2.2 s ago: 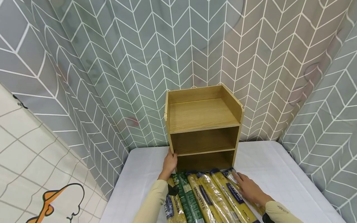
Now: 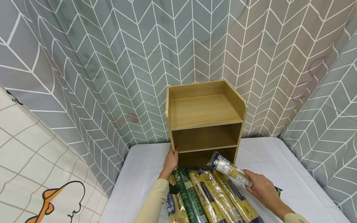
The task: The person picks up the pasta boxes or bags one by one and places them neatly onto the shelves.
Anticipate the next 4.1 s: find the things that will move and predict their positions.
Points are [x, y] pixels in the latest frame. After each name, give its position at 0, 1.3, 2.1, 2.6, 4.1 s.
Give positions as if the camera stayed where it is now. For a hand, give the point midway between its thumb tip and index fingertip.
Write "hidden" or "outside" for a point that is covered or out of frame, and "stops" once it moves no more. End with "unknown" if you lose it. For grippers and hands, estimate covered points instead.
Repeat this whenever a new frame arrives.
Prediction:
spaghetti bag with white label and blue ends: [242, 177] [241, 173] [241, 169] [240, 168] [239, 159]
right hand: [245, 180] [244, 175] [243, 171] [243, 170] [240, 161]

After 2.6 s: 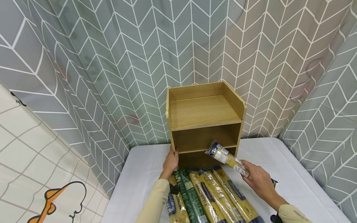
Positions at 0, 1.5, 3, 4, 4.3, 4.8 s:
spaghetti bag with white label and blue ends: [240, 167] [238, 158] [234, 146] [232, 148] [230, 149] [228, 147]
right hand: [243, 169] [240, 161] [234, 147] [228, 148] stops

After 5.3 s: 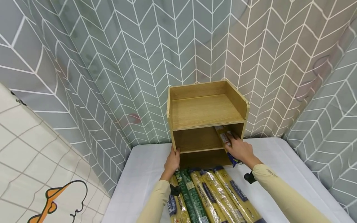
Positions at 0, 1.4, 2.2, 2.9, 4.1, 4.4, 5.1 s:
spaghetti bag with white label and blue ends: [228, 142] [228, 141] [226, 135] stops
right hand: [226, 140] [222, 161] [220, 150] [220, 146] [226, 177] [225, 183] [226, 187]

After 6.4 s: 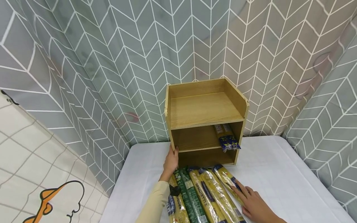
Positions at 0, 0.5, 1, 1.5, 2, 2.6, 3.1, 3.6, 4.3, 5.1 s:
yellow spaghetti bag with blue label: [240, 192] [242, 191] [244, 189] [244, 188] [241, 182] [240, 182] [236, 179] [232, 178] [229, 173] [228, 171]
right hand: [236, 198] [238, 197] [239, 195] [238, 192] [237, 186] [237, 187] [233, 186] [230, 186] [228, 182] [228, 181]

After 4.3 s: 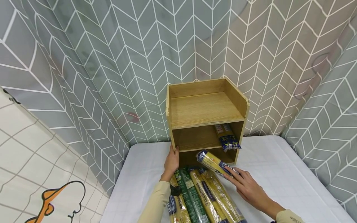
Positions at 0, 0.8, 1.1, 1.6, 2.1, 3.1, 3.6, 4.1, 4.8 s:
yellow spaghetti bag with blue label: [230, 173] [229, 171] [228, 168] [226, 160] [225, 158] [218, 152] [217, 149] [215, 147] [214, 144]
right hand: [229, 182] [230, 180] [229, 176] [228, 170] [227, 169] [218, 162] [215, 158] [211, 153] [209, 149]

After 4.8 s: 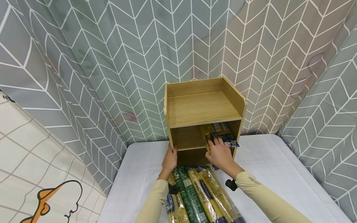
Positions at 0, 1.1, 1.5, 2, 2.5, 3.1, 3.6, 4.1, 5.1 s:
yellow spaghetti bag with blue label: [212, 142] [213, 145] [211, 142] [210, 136] stops
right hand: [207, 148] [209, 163] [211, 154] [211, 146] [210, 144] [209, 143] [212, 148] [214, 171] [211, 186]

